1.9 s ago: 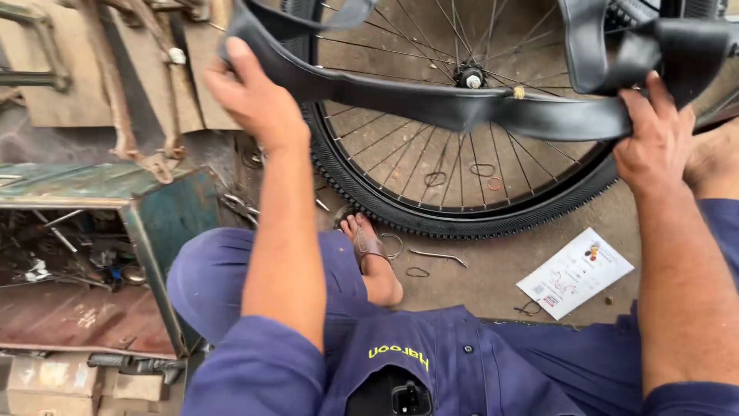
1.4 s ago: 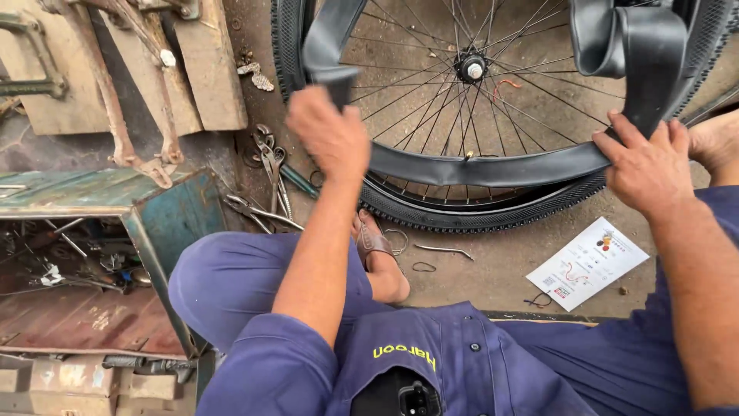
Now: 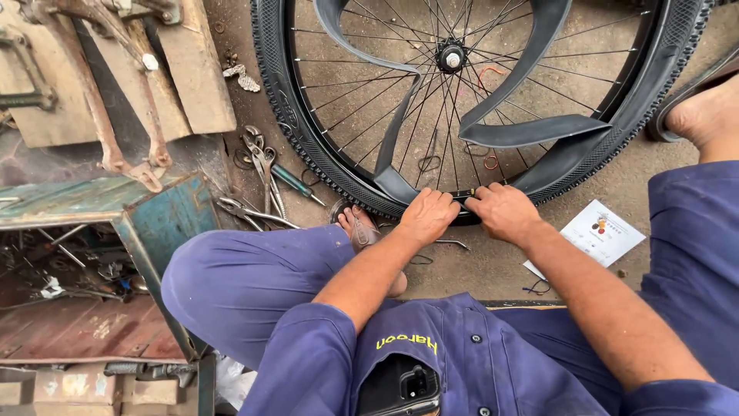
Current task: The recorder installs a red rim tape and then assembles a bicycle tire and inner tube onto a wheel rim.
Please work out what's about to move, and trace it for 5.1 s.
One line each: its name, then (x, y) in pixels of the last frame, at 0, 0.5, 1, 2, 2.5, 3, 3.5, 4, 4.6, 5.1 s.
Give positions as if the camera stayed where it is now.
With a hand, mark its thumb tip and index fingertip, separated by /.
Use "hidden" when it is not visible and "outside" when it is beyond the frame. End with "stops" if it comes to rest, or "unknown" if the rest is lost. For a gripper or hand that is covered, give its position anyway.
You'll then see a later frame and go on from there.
left hand: (448, 211)/(448, 210) (449, 201)/(451, 194) (471, 213)/(460, 204) (475, 217)/(463, 206) (476, 216)/(463, 206) (473, 215)/(462, 206) (472, 216)/(460, 206) (463, 214)/(455, 203) stops
right hand: (483, 219)/(474, 204) (474, 214)/(467, 204) (490, 225)/(490, 225) (493, 228)/(493, 227) (493, 227)/(491, 223) (491, 230)/(489, 226) (489, 224)/(488, 225) (482, 222)/(482, 225) (479, 220)/(481, 223) (476, 218)/(479, 219)

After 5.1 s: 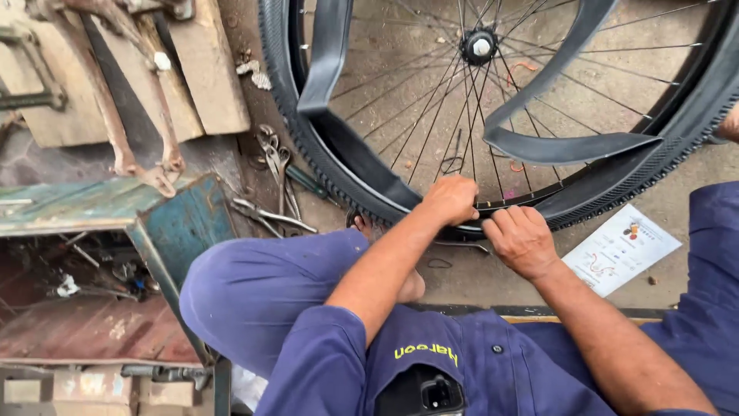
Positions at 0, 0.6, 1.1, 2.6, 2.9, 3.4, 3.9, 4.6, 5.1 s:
black rubber inner tube: (508, 110) (489, 100) (488, 117) (471, 105) (468, 99) (474, 104) (472, 107) (462, 110) (463, 109)
black spoked bicycle wheel with knobby tire: (479, 46) (462, 41) (462, 60) (450, 37) (447, 29) (451, 37) (450, 44) (438, 48) (440, 47)
left hand: (477, 219)/(470, 205) (453, 212)/(453, 207) (451, 219)/(452, 218) (428, 228)/(430, 207) (433, 225)/(433, 206) (432, 226)/(433, 204) (429, 223)/(425, 203) (427, 186)/(427, 174) (426, 186)/(423, 176)
right hand: (495, 230)/(498, 232) (485, 196)/(478, 183) (478, 191)/(471, 183) (456, 194)/(451, 183) (464, 192)/(456, 182) (459, 193)/(453, 185) (454, 196)/(453, 184) (445, 199)/(431, 160) (446, 188)/(427, 162)

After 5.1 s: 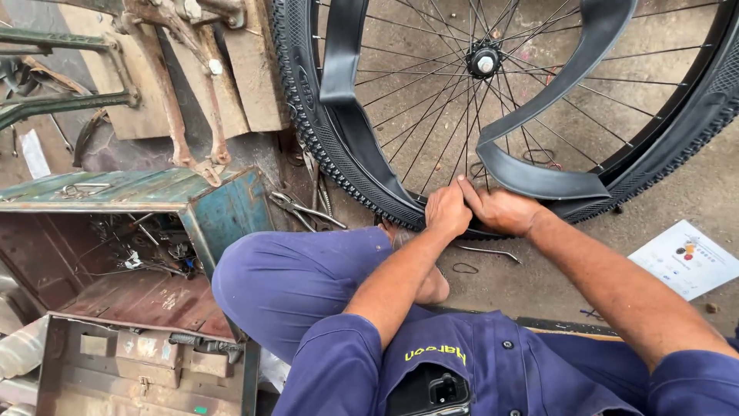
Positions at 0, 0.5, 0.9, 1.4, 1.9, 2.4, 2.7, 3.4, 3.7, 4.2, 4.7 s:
black rubber inner tube: (506, 124) (502, 129) (503, 127) (505, 136) (510, 118) (513, 110) (509, 95) (524, 123) stops
black spoked bicycle wheel with knobby tire: (484, 61) (478, 69) (477, 69) (477, 80) (487, 60) (478, 61) (474, 42) (490, 72) stops
small black valve cap: (617, 208) (617, 208) (617, 208) (617, 208) (617, 208) (617, 208) (617, 208) (672, 212) (486, 206) hidden hidden
left hand: (460, 201)/(459, 190) (461, 202)/(457, 193) (460, 203)/(456, 193) (460, 206)/(458, 194) (476, 232)/(455, 200) (455, 239)/(454, 201) (452, 229)/(452, 195) (436, 179)/(421, 145) (440, 181)/(428, 148) stops
right hand: (481, 203)/(462, 177) (480, 204)/(460, 178) (479, 210)/(460, 180) (479, 220)/(460, 184) (477, 207)/(478, 191) (474, 200)/(474, 194) (509, 191)/(504, 175) (655, 234)/(671, 217) (491, 210)/(492, 196) (494, 203)/(499, 200) (488, 211)/(493, 202)

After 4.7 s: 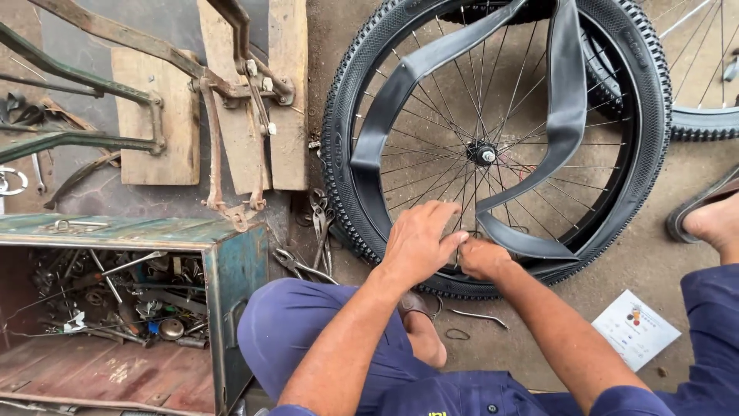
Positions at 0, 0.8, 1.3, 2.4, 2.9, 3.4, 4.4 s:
black rubber inner tube: (514, 192) (514, 192) (514, 192) (539, 199) (513, 176) (510, 179) (528, 232)
black spoked bicycle wheel with knobby tire: (483, 153) (483, 153) (483, 153) (471, 142) (445, 120) (430, 144) (516, 122)
small black valve cap: hidden hidden hidden (452, 256) (406, 232) (399, 203) (383, 132)
left hand: (464, 236)/(457, 208) (459, 230)/(453, 205) (454, 232)/(448, 204) (469, 285)/(478, 271) (413, 264)/(416, 257) (387, 272)/(384, 273) (422, 246)/(437, 228)
right hand: (463, 260)/(466, 252) (455, 246)/(459, 233) (453, 247)/(462, 241) (544, 280)/(530, 262) (479, 257)/(483, 229) (461, 182)/(496, 145) (570, 269)/(565, 252)

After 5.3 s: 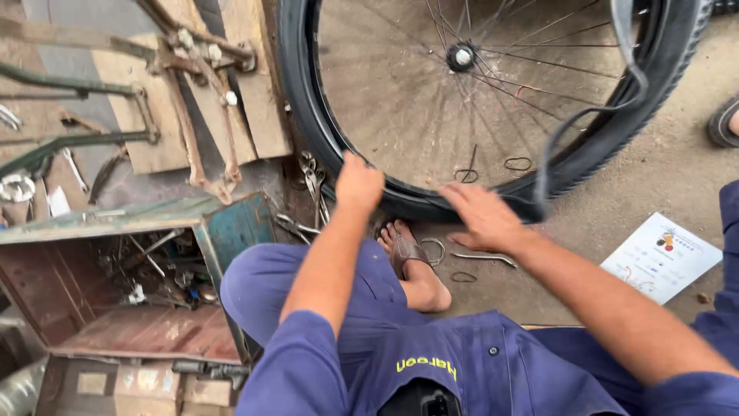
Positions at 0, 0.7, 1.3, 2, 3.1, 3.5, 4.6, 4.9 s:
black rubber inner tube: (560, 133) (560, 130) (579, 88) (634, 144) (594, 18) (659, 79) (608, 144) (610, 145)
black spoked bicycle wheel with knobby tire: (462, 57) (450, 70) (442, 74) (487, 88) (471, 104) (510, 66) (507, 85) (507, 84)
left hand: (379, 182)/(374, 182) (440, 219)/(453, 207) (450, 241)/(450, 225) (428, 236)/(432, 224) (406, 241)/(404, 243) (367, 96)/(361, 84) (419, 210)/(419, 208) (411, 201)/(411, 200)
right hand: (458, 237)/(445, 194) (491, 205)/(483, 201) (544, 156)/(540, 134) (572, 202)/(580, 188) (523, 143)/(533, 80) (510, 141)/(556, 116) (455, 220)/(442, 208) (449, 234)/(451, 204)

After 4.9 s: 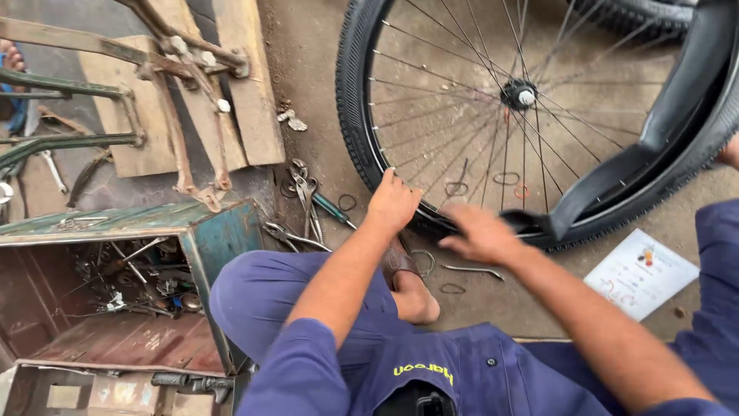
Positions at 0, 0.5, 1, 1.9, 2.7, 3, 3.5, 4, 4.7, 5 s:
black rubber inner tube: (624, 165) (638, 161) (577, 144) (611, 154) (632, 122) (632, 124) (642, 125) (644, 124) (646, 121) (653, 122)
black spoked bicycle wheel with knobby tire: (520, 95) (523, 95) (459, 83) (467, 101) (468, 121) (466, 126) (476, 120) stops
left hand: (411, 206)/(410, 204) (459, 242)/(462, 237) (391, 227)/(393, 210) (477, 263)/(478, 239) (529, 284)/(531, 241) (535, 278)/(535, 242) (532, 285)/(527, 246) (534, 286)/(528, 245) (532, 284)/(523, 247) (534, 282)/(530, 243)
right hand: (449, 242)/(451, 211) (521, 233)/(505, 228) (458, 218)/(444, 189) (543, 244)/(531, 213) (599, 202)/(607, 198) (561, 171)/(579, 146) (550, 155)/(616, 147) (551, 153)/(611, 145) (551, 164)/(615, 154) (583, 141)/(647, 147)

